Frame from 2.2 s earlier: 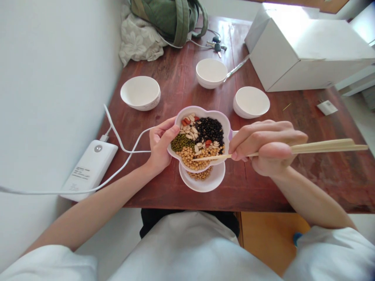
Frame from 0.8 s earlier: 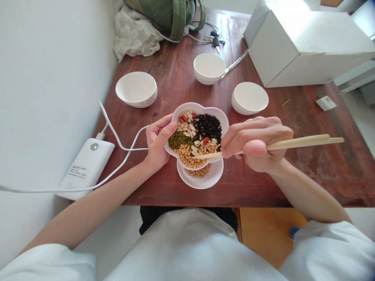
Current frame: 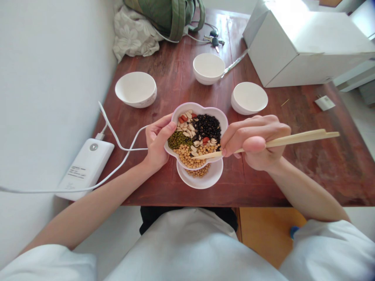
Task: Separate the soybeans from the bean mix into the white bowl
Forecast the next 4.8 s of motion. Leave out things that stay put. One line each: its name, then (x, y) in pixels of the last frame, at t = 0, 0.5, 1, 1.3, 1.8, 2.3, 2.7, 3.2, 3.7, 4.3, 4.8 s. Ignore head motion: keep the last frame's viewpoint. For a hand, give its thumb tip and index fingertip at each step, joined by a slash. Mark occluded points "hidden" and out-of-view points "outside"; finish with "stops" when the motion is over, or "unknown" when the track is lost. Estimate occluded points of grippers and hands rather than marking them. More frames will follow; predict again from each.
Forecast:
pair of wooden chopsticks: (266, 144) (267, 143) (267, 141) (268, 141) (270, 140) (270, 139) (272, 139) (274, 138) (274, 137) (283, 134) (286, 135)
right hand: (249, 153)/(230, 161) (252, 149)/(230, 161) (255, 146)/(231, 161) (257, 146)/(232, 161) (261, 147)/(235, 161) (264, 145)/(235, 163) (270, 142)/(237, 164) (276, 139)/(239, 162) (281, 133)/(237, 160) (313, 116)/(251, 148) (328, 123)/(258, 150)

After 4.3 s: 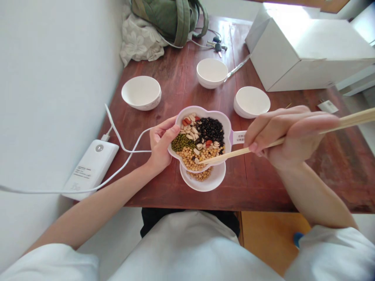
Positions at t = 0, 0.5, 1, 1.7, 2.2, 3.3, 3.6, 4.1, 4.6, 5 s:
pair of wooden chopsticks: (287, 139) (290, 140) (294, 140) (287, 148) (286, 162) (288, 140) (287, 151) (274, 152) (266, 150) (266, 150)
right hand: (317, 122)/(255, 151) (331, 130)/(261, 154) (335, 132)/(260, 150) (260, 178)/(249, 165) (273, 195)/(247, 174) (355, 131)/(261, 146) (326, 160)/(251, 165) (264, 164)/(235, 165) (250, 155)/(230, 162) (249, 154)/(230, 162)

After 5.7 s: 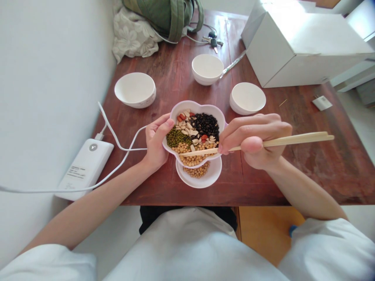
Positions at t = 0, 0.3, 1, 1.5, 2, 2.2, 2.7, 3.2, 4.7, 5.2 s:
pair of wooden chopsticks: (257, 145) (257, 144) (258, 144) (258, 145) (259, 145) (259, 145) (264, 144) (260, 144) (264, 144) (261, 152)
right hand: (242, 149)/(225, 158) (244, 150)/(225, 159) (244, 151)/(226, 160) (244, 152)/(225, 160) (244, 155)/(227, 160) (244, 156)/(228, 160) (254, 157)/(227, 157) (244, 160)/(226, 158) (262, 155)/(232, 155) (235, 167)/(225, 163)

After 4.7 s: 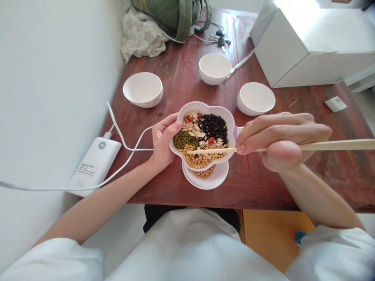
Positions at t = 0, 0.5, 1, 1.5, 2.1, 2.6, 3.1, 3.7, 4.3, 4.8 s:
pair of wooden chopsticks: (281, 148) (276, 156) (278, 154) (283, 152) (295, 151) (295, 150) (294, 148) (292, 153) (285, 157) (283, 155)
right hand: (280, 159)/(244, 157) (249, 171)/(235, 165) (253, 173)/(236, 167) (261, 179)/(243, 168) (280, 178)/(252, 170) (299, 184)/(251, 168) (309, 177)/(254, 167) (362, 146)/(292, 164) (308, 157)/(258, 166) (300, 153)/(254, 161)

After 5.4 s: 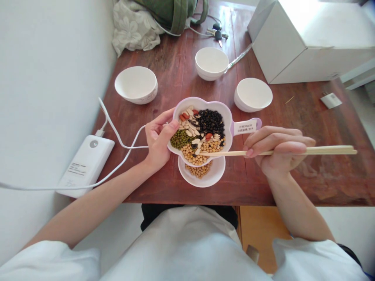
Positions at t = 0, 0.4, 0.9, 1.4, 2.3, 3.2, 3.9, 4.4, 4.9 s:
pair of wooden chopsticks: (278, 151) (275, 151) (271, 147) (268, 145) (261, 146) (256, 149) (261, 148) (258, 153) (257, 152)
right hand: (294, 147)/(249, 158) (290, 145)/(247, 158) (288, 139)/(247, 154) (293, 131)/(250, 152) (283, 135)/(245, 153) (289, 132)/(247, 153) (299, 136)/(251, 155) (283, 147)/(241, 160) (277, 145)/(238, 157)

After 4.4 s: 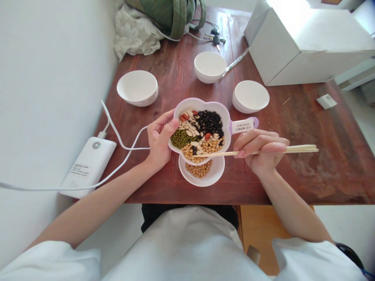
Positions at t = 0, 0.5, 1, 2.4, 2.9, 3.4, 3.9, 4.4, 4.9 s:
pair of wooden chopsticks: (255, 152) (254, 151) (254, 151) (266, 150) (287, 153) (275, 147) (274, 148) (274, 148) (277, 144)
right hand: (278, 145)/(239, 159) (272, 144)/(236, 156) (270, 144)/(237, 156) (295, 141)/(248, 156) (281, 164)/(244, 164) (281, 143)/(242, 158) (288, 143)/(247, 158) (298, 141)/(249, 158) (315, 130)/(257, 152)

